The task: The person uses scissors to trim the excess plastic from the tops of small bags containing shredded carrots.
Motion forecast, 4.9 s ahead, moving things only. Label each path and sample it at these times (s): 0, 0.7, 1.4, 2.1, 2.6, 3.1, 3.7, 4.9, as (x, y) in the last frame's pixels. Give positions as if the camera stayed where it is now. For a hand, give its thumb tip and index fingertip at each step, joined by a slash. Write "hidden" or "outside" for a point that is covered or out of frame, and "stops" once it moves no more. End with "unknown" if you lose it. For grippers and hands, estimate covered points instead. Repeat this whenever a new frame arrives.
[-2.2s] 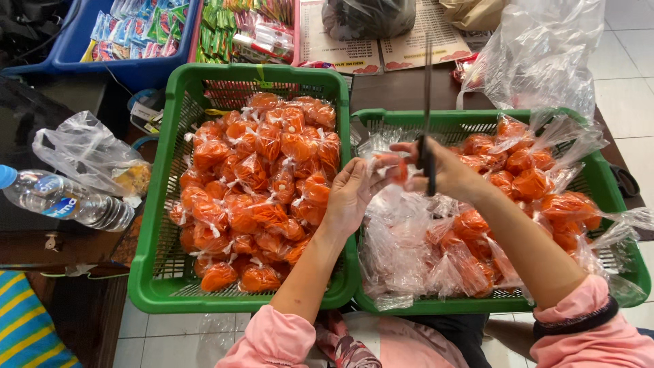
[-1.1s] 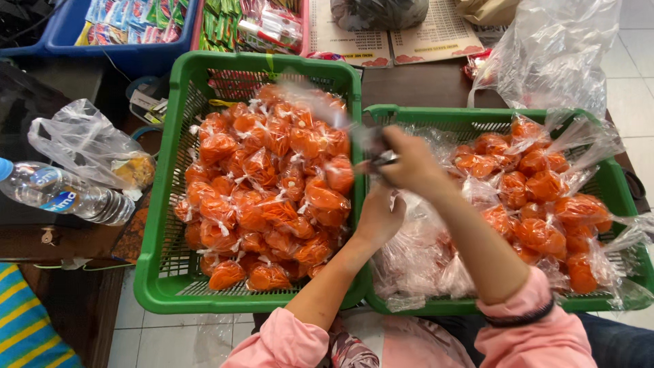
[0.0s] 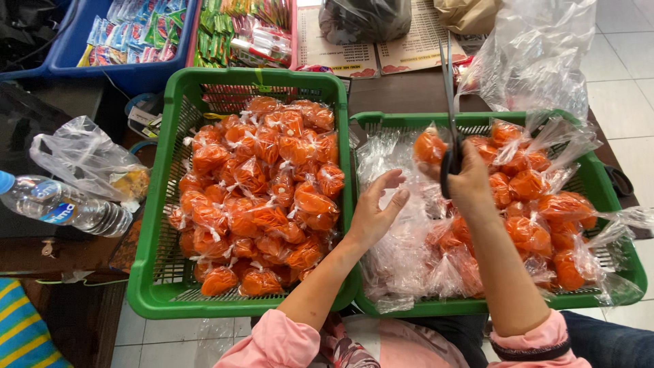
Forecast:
black-handled scissors: (452, 128) (424, 172) (401, 190) (391, 184) (397, 172) (428, 134) (319, 133) (461, 142)
small bag of carrots: (429, 149) (368, 165) (372, 159) (389, 167) (379, 171) (394, 187) (333, 176) hidden
left hand: (408, 194)/(402, 171) (350, 164)/(359, 172) (362, 165)/(367, 171) (370, 172)/(376, 177) (381, 178)/(387, 184) (373, 171)/(379, 175) (399, 210)/(391, 192) (404, 208)/(399, 190)
right hand: (410, 164)/(439, 147) (425, 205)/(425, 213) (440, 189)/(416, 239) (431, 180)/(411, 233) (439, 163)/(414, 219) (388, 181)/(392, 167) (327, 172)/(334, 156) (468, 179)/(488, 159)

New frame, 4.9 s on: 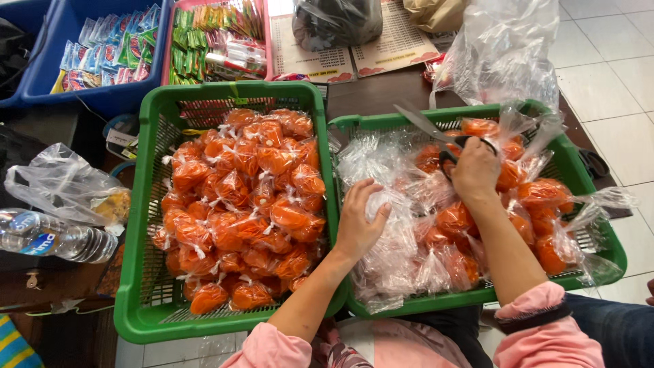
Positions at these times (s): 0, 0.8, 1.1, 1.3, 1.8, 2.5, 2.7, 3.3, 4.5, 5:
black-handled scissors: (441, 137) (421, 134) (407, 169) (413, 195) (394, 206) (380, 189) (383, 190) (384, 167) (296, 133) (434, 130)
small bag of carrots: hidden (382, 150) (378, 176) (360, 164) (360, 157) (383, 164) (384, 164) (380, 174) (294, 158) (294, 158)
left hand: (389, 208)/(382, 190) (375, 190)/(381, 197) (345, 176)/(358, 179) (338, 175)/(345, 179) (332, 173)/(340, 178) (351, 181)/(356, 183) (352, 181)/(358, 183) (362, 185)/(367, 187) (377, 212)/(374, 208) (385, 205)/(385, 196)
right hand: (452, 173)/(469, 152) (373, 160)/(390, 163) (392, 192)/(394, 193) (431, 239)/(421, 231) (435, 227)/(416, 252) (431, 190)/(404, 239) (437, 185)/(403, 244) (419, 164)/(402, 209) (315, 166)/(320, 151) (457, 158)/(466, 142)

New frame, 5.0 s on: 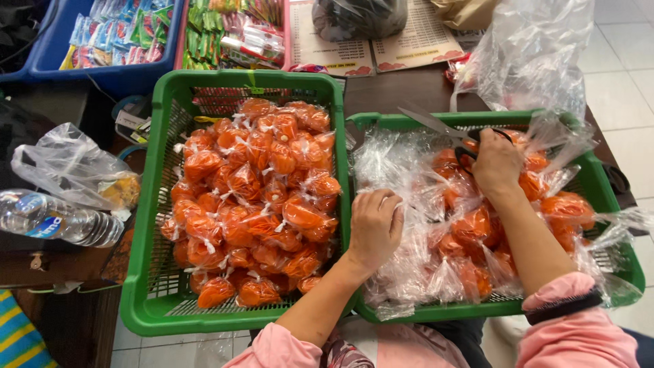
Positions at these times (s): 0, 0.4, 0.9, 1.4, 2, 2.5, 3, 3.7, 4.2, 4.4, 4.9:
black-handled scissors: (452, 133) (453, 133) (462, 137) (455, 155) (421, 217) (395, 197) (395, 194) (452, 141) (444, 128) (394, 138) (263, 204)
small bag of carrots: hidden hidden (430, 182) (397, 185) (377, 170) (390, 175) (394, 178) (392, 182) (410, 159) (369, 159) (337, 166)
left hand: (400, 209)/(401, 201) (402, 211)/(408, 206) (413, 209)/(400, 178) (361, 178)/(377, 177) (346, 177)/(355, 176) (362, 181)/(368, 185) (371, 184)/(376, 187) (377, 186)/(382, 191) (391, 198)/(389, 207) (405, 223)/(401, 209) (408, 224)/(404, 221)
right hand: (473, 163)/(485, 147) (463, 166)/(481, 150) (447, 171)/(449, 171) (437, 179)/(435, 185) (455, 229)/(438, 266) (437, 200)/(415, 244) (437, 197)/(410, 243) (418, 201)/(432, 178) (409, 185)/(430, 164) (365, 185)/(383, 156) (294, 225)/(287, 199)

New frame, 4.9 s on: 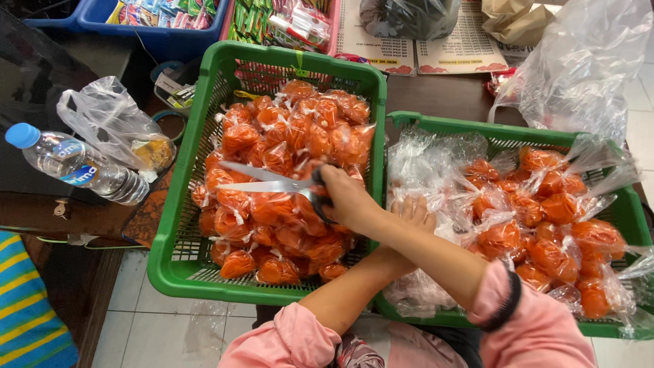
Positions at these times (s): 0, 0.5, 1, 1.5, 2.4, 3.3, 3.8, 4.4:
black-handled scissors: (296, 185) (326, 183) (486, 207) (520, 184) (488, 158) (449, 209) (439, 196) (443, 199)
small bag of carrots: (380, 157) (350, 159) stops
small bag of carrots: hidden hidden hidden (478, 203) (420, 190) (417, 172) (434, 176) (434, 177)
left hand: (437, 228)/(431, 224) (432, 228)/(429, 221) (436, 224)/(435, 212) (443, 216)/(442, 216) (399, 177)/(409, 182) (404, 174)/(409, 178) (415, 175)/(421, 179) (419, 184)/(424, 190)
right hand: (324, 211)/(321, 184) (349, 211)/(351, 182) (496, 249)/(513, 227) (471, 203)/(502, 205) (465, 179)/(460, 182) (483, 228)/(442, 258) (481, 202)/(448, 245) (490, 206)/(426, 247)

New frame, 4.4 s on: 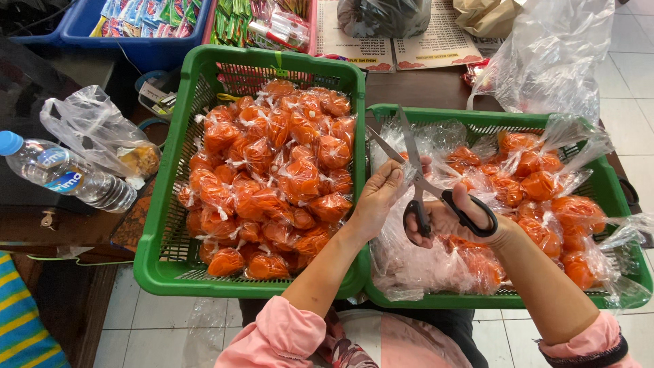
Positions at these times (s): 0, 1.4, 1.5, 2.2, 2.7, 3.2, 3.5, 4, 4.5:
black-handled scissors: (420, 182) (318, 162) (302, 174) (501, 132) (469, 143) (449, 174) (445, 212) (430, 195) (415, 168)
small bag of carrots: (413, 164) (341, 177) (322, 183) (325, 189) stops
small bag of carrots: hidden hidden hidden hidden (408, 188) (403, 172) (405, 168) (417, 165) (407, 164)
left hand: (399, 171)/(404, 176) (412, 195)/(416, 190) (416, 197)/(417, 190) (424, 207)/(421, 201) (418, 201)/(422, 173) (388, 166)/(395, 163) (380, 163)/(390, 162) (385, 160)/(396, 162) (380, 156)/(390, 165)
right hand: (463, 183)/(408, 231) (340, 191)/(339, 167) (326, 197)/(325, 171) (509, 170)/(538, 150) (435, 178)/(451, 170) (467, 200)/(430, 213) (477, 242)/(457, 265) (458, 201)/(433, 241) (449, 164)/(432, 212)

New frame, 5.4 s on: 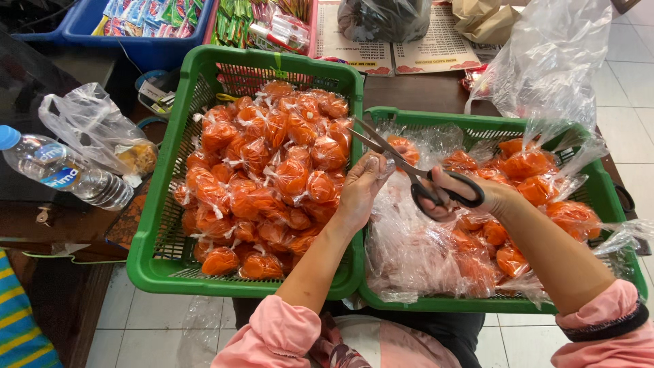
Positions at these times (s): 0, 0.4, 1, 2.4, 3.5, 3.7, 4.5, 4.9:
black-handled scissors: (404, 165) (417, 143) (449, 114) (435, 129) (424, 148) (430, 144) (479, 124) (465, 166)
small bag of carrots: (402, 151) (403, 160) (402, 147) (332, 162) stops
small bag of carrots: hidden hidden hidden hidden (438, 160) (432, 157) (440, 140) (384, 151)
left hand: (375, 150)/(383, 167) (380, 160)/(387, 180) (379, 157)/(390, 166) (438, 233)/(422, 216) (423, 198)/(422, 195) (416, 186)/(417, 185) (405, 158)/(408, 163) (381, 140)/(391, 144)
right hand: (432, 164)/(430, 211) (444, 158)/(412, 192) (407, 157)/(422, 141) (439, 155)/(455, 145) (441, 170)/(451, 157) (439, 164)/(451, 154) (443, 152)/(451, 156) (494, 187)/(455, 207)

